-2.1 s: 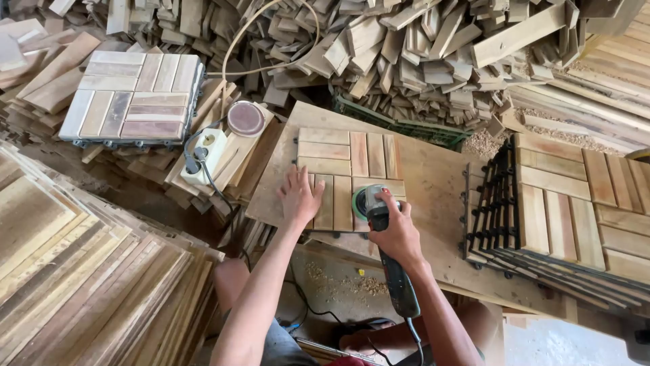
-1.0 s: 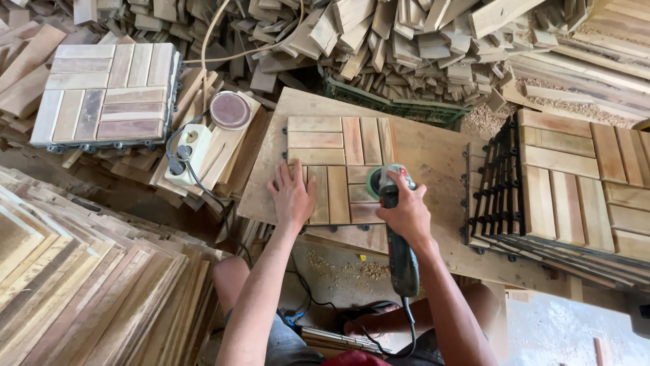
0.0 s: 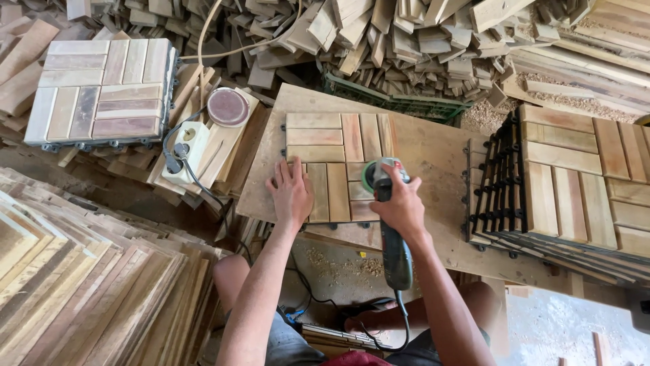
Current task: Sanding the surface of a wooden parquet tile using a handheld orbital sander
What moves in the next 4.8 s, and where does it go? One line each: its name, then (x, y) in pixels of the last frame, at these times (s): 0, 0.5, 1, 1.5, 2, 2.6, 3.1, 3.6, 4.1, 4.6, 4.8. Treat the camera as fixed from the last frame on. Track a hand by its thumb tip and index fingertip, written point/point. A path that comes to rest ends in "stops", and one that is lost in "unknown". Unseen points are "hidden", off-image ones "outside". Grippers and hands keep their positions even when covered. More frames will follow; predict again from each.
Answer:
handheld sander with green pad: (392, 224) (392, 219) (415, 213) (380, 210) (400, 207) (377, 209) (399, 214) (420, 211) (399, 204) (380, 204) (387, 205)
right hand: (374, 208)/(384, 168) (371, 204)/(379, 163) (398, 197)/(414, 158) (358, 196)/(368, 156) (379, 192)/(392, 153) (354, 196)/(365, 155) (375, 202)/(385, 160) (398, 196)/(414, 156) (380, 189)/(393, 150) (358, 190)/(368, 149) (367, 190)/(377, 150)

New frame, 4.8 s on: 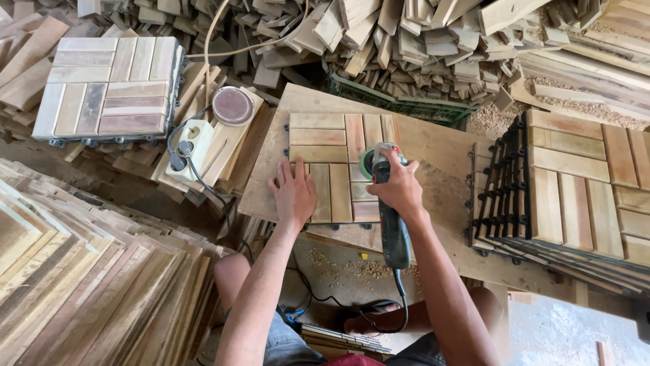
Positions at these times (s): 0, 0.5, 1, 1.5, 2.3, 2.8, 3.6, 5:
handheld sander with green pad: (390, 206) (408, 205) (410, 205) (379, 211) (407, 209) (377, 214) (416, 214) (394, 218)
right hand: (370, 191)/(381, 151) (388, 189)/(403, 151) (392, 189)/(410, 152) (354, 197)/(364, 155) (388, 192)/(410, 153) (348, 190)/(363, 159) (396, 187)/(410, 160) (373, 193)/(381, 161)

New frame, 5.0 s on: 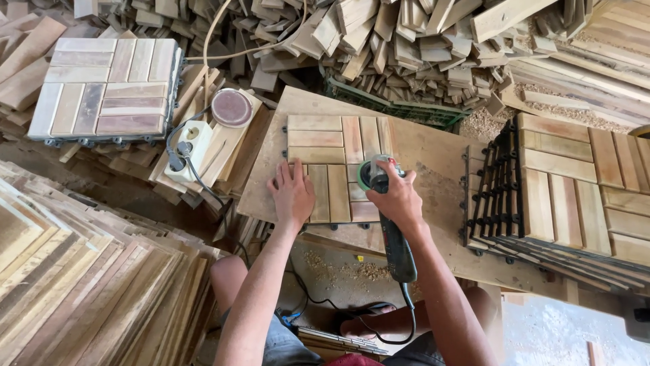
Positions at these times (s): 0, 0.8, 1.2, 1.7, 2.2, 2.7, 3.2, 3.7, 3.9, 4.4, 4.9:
handheld sander with green pad: (391, 219) (414, 217) (410, 218) (381, 221) (411, 218) (391, 224) (410, 226) (387, 233) (401, 232) (390, 232) (394, 236)
right hand: (370, 194)/(378, 163) (395, 191)/(408, 163) (395, 191)/(410, 163) (359, 197)/(368, 166) (394, 192)/(407, 165) (372, 199)/(383, 170) (391, 199)/(405, 170) (363, 208)/(375, 176) (381, 206)/(393, 177) (370, 208)/(380, 178) (372, 211)/(383, 181)

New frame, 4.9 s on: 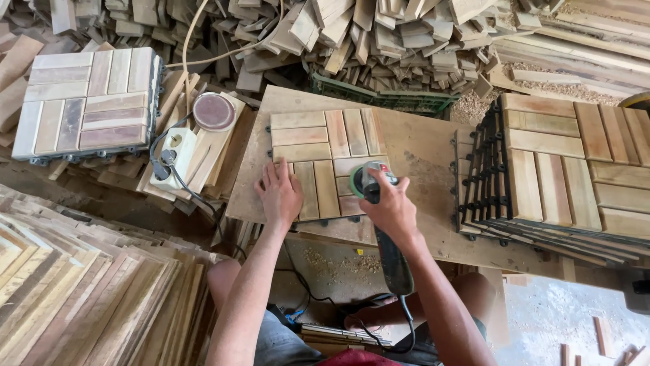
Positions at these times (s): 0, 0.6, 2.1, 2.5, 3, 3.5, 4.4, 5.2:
handheld sander with green pad: (385, 228) (412, 218) (409, 206) (404, 203) (369, 217) (384, 221) (390, 219) (394, 232)
right hand: (362, 204)/(371, 173) (392, 194)/(404, 164) (389, 182)/(400, 153) (385, 180)/(395, 151) (345, 195)/(350, 165) (363, 198)/(369, 167) (370, 193)/(382, 164) (370, 208)/(379, 178)

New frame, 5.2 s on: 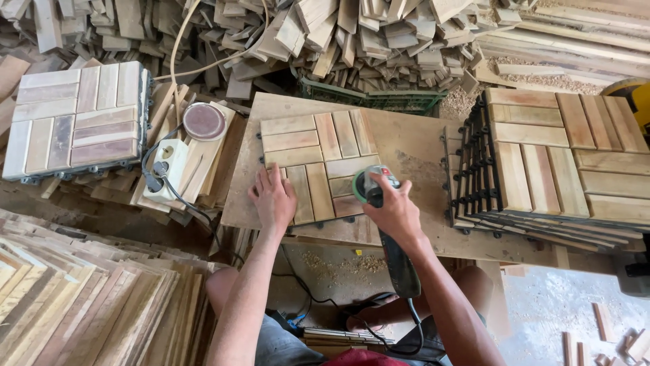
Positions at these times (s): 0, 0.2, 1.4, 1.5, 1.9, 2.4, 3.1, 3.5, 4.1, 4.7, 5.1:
handheld sander with green pad: (390, 231) (396, 230) (373, 250) (368, 252) (410, 250) (371, 253) (411, 247) (372, 257) (411, 246) (363, 247) (394, 241)
right hand: (365, 208)/(372, 178) (370, 207)/(379, 176) (348, 232)/(353, 198) (340, 236)/(343, 202) (387, 224)/(396, 193) (345, 235)/(349, 201) (390, 221)/(400, 190) (345, 239)/(347, 203) (386, 221)/(396, 189) (338, 229)/(340, 195) (371, 219)/(377, 189)

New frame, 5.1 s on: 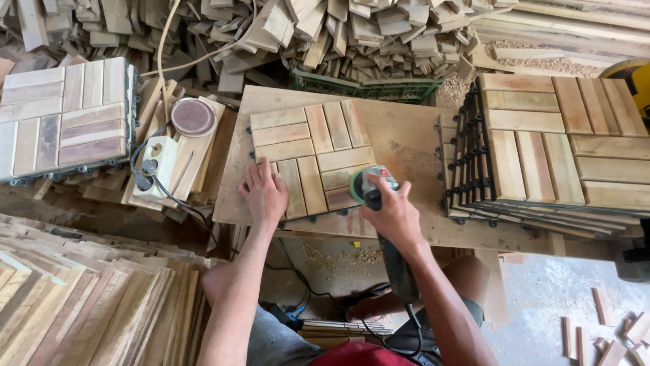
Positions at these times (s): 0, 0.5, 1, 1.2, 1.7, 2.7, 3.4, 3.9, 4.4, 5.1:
handheld sander with green pad: (388, 234) (377, 233) (379, 227) (395, 219) (358, 221) (367, 200) (347, 198) (388, 187) (413, 196) (419, 208)
wooden parquet tile: (315, 158) (315, 158) (315, 158) (315, 158) (315, 158) (315, 158) (315, 158) (315, 158) (316, 161) (322, 192)
left hand: (278, 177)/(265, 159) (278, 177)/(266, 160) (278, 175)/(267, 159) (279, 176)/(267, 160) (277, 177)/(267, 160) (279, 176)/(268, 160) (277, 175)/(268, 160) (279, 175)/(267, 160) (283, 171)/(261, 157) (297, 151)/(301, 137)
right hand: (364, 212)/(370, 181) (352, 211)/(358, 179) (355, 206)/(361, 174) (373, 195)/(384, 164) (331, 202)/(335, 168) (343, 179)/(348, 148) (321, 179)/(324, 147) (366, 165)/(374, 135) (392, 169)/(406, 141) (398, 186)/(408, 150)

